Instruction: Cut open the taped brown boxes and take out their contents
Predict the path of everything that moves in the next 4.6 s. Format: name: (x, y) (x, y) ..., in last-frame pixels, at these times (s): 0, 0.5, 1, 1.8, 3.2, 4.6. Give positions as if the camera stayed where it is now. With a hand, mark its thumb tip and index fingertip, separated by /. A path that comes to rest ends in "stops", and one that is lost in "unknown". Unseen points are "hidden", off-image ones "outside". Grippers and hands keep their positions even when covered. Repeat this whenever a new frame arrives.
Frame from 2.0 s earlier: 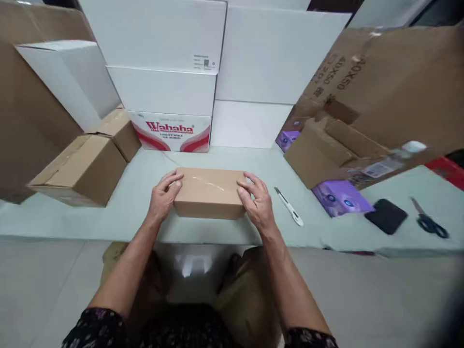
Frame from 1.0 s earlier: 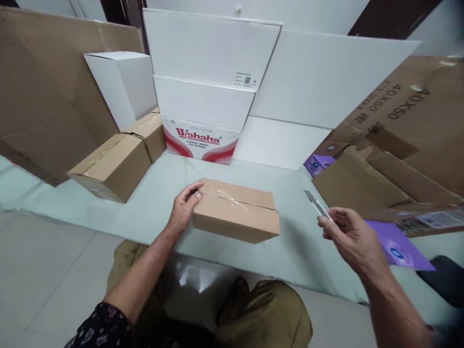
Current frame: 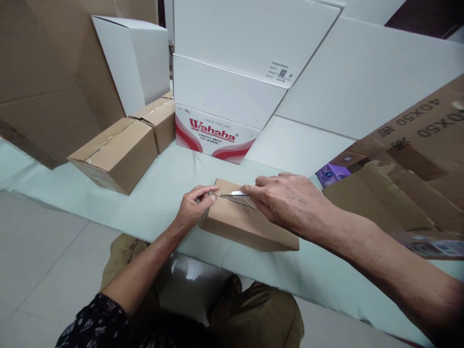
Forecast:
small brown cardboard box: (248, 217) (250, 216) (250, 218) (256, 224) stops
white utility knife: (239, 194) (260, 207) (291, 228) (340, 263) stops
left hand: (215, 196)/(219, 190) (213, 196)/(216, 189) (213, 196)/(212, 188) (219, 215)/(214, 204) (238, 201)/(232, 202) (235, 234)/(225, 209)
right hand: (254, 195)/(249, 197) (275, 205)/(265, 208) unknown

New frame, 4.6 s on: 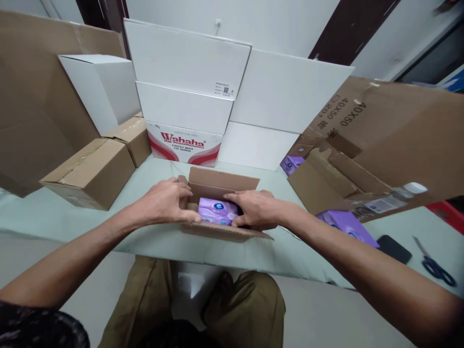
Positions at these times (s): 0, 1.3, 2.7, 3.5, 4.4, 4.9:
small brown cardboard box: (223, 208) (226, 216) (226, 216) (226, 216) (222, 215) (253, 224)
purple tissue pack: (218, 211) (254, 172) (243, 140) (286, 166) (418, 329) (399, 311)
left hand: (201, 219)/(194, 202) (225, 192)/(216, 126) (230, 148)/(221, 120) (254, 166)/(250, 120) (211, 222)/(215, 217) (222, 217)/(225, 223)
right hand: (234, 220)/(223, 201) (272, 144)/(252, 156) (249, 146)/(249, 138) (312, 154)/(284, 151) (434, 330)/(418, 318) (416, 306)/(391, 286)

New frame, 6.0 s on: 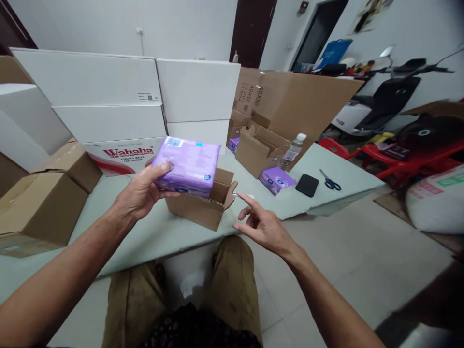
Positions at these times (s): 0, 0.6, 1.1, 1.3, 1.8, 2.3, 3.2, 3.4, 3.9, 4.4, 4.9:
small brown cardboard box: (201, 200) (223, 184) (355, 216) (342, 208) (341, 198) (331, 190) (310, 178) (308, 177) (305, 176) (309, 173) (309, 173)
purple tissue pack: (186, 166) (157, 168) (254, 255) (249, 248) (236, 246) (235, 246) (235, 245) (234, 246) (244, 245) (253, 247) (281, 253)
left hand: (174, 166)/(175, 164) (147, 170)/(145, 154) (240, 247)/(239, 246) (237, 242)/(238, 244) (226, 238)/(226, 233) unknown
right hand: (235, 221)/(234, 194) (236, 206)/(235, 210) (365, 240)/(368, 255) (354, 230)/(355, 241) (343, 217)/(342, 229) (326, 209)/(323, 217) (309, 193)/(308, 201) (307, 192)/(307, 199) (302, 191)/(301, 191) (309, 208)/(313, 193) (298, 251)/(291, 245)

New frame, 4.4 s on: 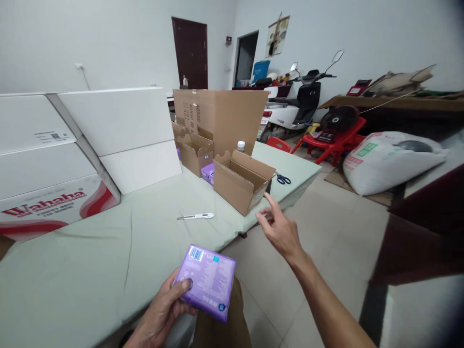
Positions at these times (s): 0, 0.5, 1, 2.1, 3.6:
small brown cardboard box: (241, 182) (241, 182) (241, 182) (241, 182) (231, 172)
purple tissue pack: (206, 280) (240, 274) (265, 232) (263, 206) (255, 203)
left hand: (190, 278)/(198, 273) (231, 275)/(222, 258) (258, 249)/(249, 226) (257, 228)/(245, 208) (242, 187)/(241, 184)
right hand: (255, 213)/(257, 196) (254, 268)/(252, 257) (275, 235)/(269, 214) (272, 213)/(275, 205) (247, 215)/(264, 200)

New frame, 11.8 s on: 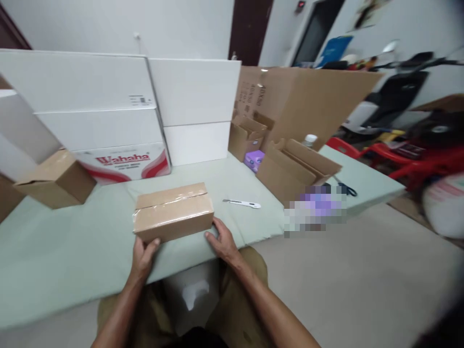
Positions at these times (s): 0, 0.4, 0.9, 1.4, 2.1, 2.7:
brown cardboard box with glossy tape: (174, 213) (183, 209) (184, 207) (189, 206) (186, 208) (181, 210)
left hand: (156, 236)/(151, 228) (163, 236)/(156, 223) (160, 235)/(153, 220) (162, 236)/(154, 216) (161, 237)/(155, 221) (160, 237)/(155, 224)
right hand: (206, 233)/(205, 217) (208, 228)/(209, 216) (205, 231)/(208, 217) (207, 229)/(210, 218) (209, 230)/(212, 218) (216, 229)/(214, 217)

